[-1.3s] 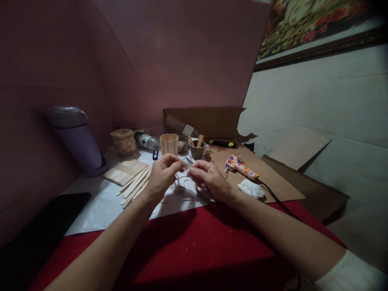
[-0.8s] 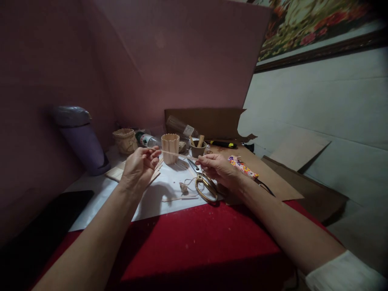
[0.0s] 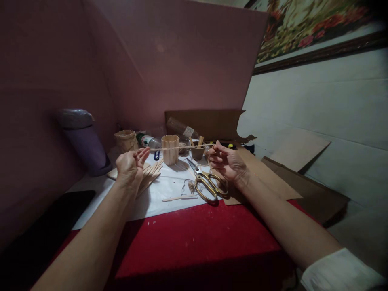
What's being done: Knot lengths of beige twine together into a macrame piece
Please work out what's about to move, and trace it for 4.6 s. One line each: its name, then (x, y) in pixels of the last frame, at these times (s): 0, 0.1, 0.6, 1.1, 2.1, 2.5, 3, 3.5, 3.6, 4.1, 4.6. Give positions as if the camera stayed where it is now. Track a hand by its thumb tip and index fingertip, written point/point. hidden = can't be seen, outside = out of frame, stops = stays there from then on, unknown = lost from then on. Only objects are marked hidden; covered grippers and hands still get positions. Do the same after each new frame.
length of beige twine: (177, 148) (179, 148) (193, 170) (176, 152) (183, 176) (176, 174) (175, 166) (168, 121) (173, 126) (171, 111) (156, 125)
left hand: (141, 154)/(137, 150) (142, 154)/(139, 151) (200, 175)/(199, 167) (165, 147)/(166, 151) (190, 166)/(189, 148) (180, 154)/(177, 163) (161, 142)/(165, 144) (145, 99)/(145, 103) (148, 105)/(144, 107) (160, 86)/(156, 93) (127, 107)/(125, 114)
right hand: (215, 142)/(217, 149) (216, 141)/(217, 148) (194, 163)/(195, 170) (200, 155)/(202, 162) (197, 159)/(197, 163) (207, 148)/(207, 153) (197, 149)/(199, 154) (191, 144)/(197, 154) (196, 146)/(202, 153) (172, 134)/(170, 139) (186, 140)/(188, 152)

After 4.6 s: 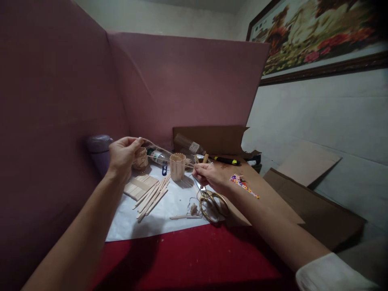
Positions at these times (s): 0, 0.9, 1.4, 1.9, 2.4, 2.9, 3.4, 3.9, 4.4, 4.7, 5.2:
length of beige twine: (169, 153) (181, 171) (182, 175) (179, 173) (176, 173) (176, 172) (173, 166) (167, 148) (166, 159) (165, 161) (171, 169)
left hand: (146, 139)/(143, 144) (156, 172)/(155, 173) (152, 180)/(158, 179) unknown
right hand: (194, 166)/(196, 175) (206, 166)/(208, 175) (207, 169)/(210, 177) (206, 171)/(211, 177) (208, 172)/(210, 176) (209, 170)/(209, 174) (206, 161)/(206, 164) (196, 142)/(196, 145) (196, 153)/(197, 154) (195, 160)/(196, 162) (192, 167)/(192, 172)

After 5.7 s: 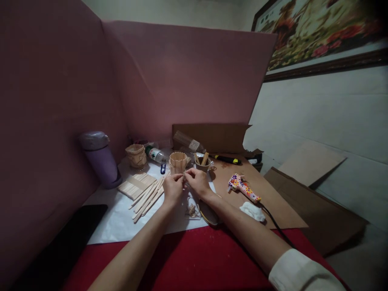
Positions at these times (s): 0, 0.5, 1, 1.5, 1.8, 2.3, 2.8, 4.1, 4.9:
length of beige twine: (182, 173) (183, 171) (184, 171) (184, 171) (185, 171) (186, 171) (186, 171) (185, 170) (174, 163)
left hand: (185, 177)/(187, 176) (184, 177)/(189, 176) (186, 175)/(187, 176) (185, 172)/(186, 176) (186, 172)/(186, 176) (190, 172)/(188, 176) (188, 171)/(186, 177) (190, 175)/(189, 178) (178, 171)/(176, 171)
right hand: (187, 173)/(184, 176) (186, 174)/(184, 177) (187, 176)/(187, 180) (187, 177)/(187, 182) (187, 179)/(184, 183) (187, 179)/(183, 183) (188, 180)/(186, 185) (189, 170)/(189, 174) (190, 173)/(191, 174)

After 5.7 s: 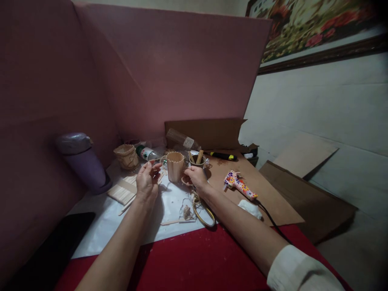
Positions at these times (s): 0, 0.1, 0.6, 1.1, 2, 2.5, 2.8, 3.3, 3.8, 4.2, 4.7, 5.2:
length of beige twine: (163, 158) (162, 157) (161, 157) (158, 157) (155, 162) (156, 164) (157, 166) (157, 170) (173, 177) stops
popsicle-stick cup: (175, 167) (175, 167) (171, 169) (168, 171) stops
left hand: (152, 163)/(153, 162) (150, 162)/(151, 162) (149, 157)/(148, 157) (148, 154)/(148, 154) (142, 152)/(142, 153) (154, 171)/(150, 169) (161, 175)/(163, 176) (167, 179)/(166, 183) (174, 179)/(174, 185) stops
right hand: (184, 173)/(185, 173) (185, 172)/(185, 173) (185, 170)/(185, 173) (184, 171)/(186, 174) (182, 170)/(185, 175) (181, 172)/(182, 174) (179, 175)/(180, 175) (175, 179)/(175, 182) (175, 179)/(175, 183) (175, 180)/(178, 184) (176, 183)/(178, 188) (178, 184)/(180, 189)

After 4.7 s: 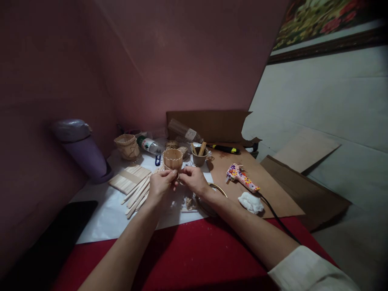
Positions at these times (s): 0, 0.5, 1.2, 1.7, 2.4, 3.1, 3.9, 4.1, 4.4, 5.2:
length of beige twine: (177, 170) (177, 170) (166, 143) (163, 198) (163, 195) (173, 194) (163, 196) (163, 196) (168, 203) (180, 206)
gold-handled scissors: (207, 198) (207, 198) (207, 198) (207, 198) (207, 198) (207, 198) (200, 187) (200, 188) (212, 192) (195, 203)
left hand: (181, 171)/(178, 175) (180, 171)/(177, 174) (145, 157)/(143, 159) (168, 164)/(170, 154) (175, 152)/(180, 148) (180, 180)/(181, 184) (159, 164)/(159, 166) (161, 165)/(160, 168) (162, 167)/(160, 170) (174, 174)/(172, 182)
right hand: (179, 174)/(181, 179) (180, 175)/(182, 180) (192, 153)/(189, 154) (179, 194)/(175, 196) (181, 198)/(180, 199) (184, 179)/(182, 179) (209, 198)/(211, 193) (212, 199)/(207, 192) (209, 197)/(212, 184) (187, 207)/(194, 207)

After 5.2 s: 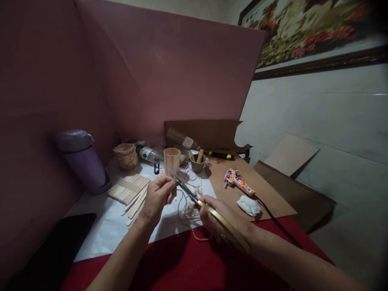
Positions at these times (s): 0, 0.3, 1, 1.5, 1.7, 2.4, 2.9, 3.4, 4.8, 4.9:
length of beige twine: (185, 212) (185, 213) (186, 213) (186, 217) (183, 210) (183, 211) (171, 183) (185, 177) (198, 194) (196, 194)
gold-handled scissors: (203, 205) (201, 204) (201, 206) (209, 194) (219, 187) (199, 187) (202, 185) stops
left hand: (178, 181)/(175, 188) (179, 182)/(176, 191) (180, 183)/(177, 191) (178, 183)/(176, 189) (168, 176)/(167, 183) (174, 177)/(174, 181) (161, 171)/(161, 172) (166, 177)/(163, 181) (196, 193)/(194, 204) (191, 189)/(187, 197)
right hand: (194, 210)/(198, 211) (194, 207)/(195, 212) (198, 208)/(197, 214) (211, 189)/(209, 203) (212, 196)/(217, 191) (205, 192)/(204, 189) (175, 189)/(174, 195) (212, 163)/(217, 173) (207, 181)/(213, 196) (207, 181)/(213, 196)

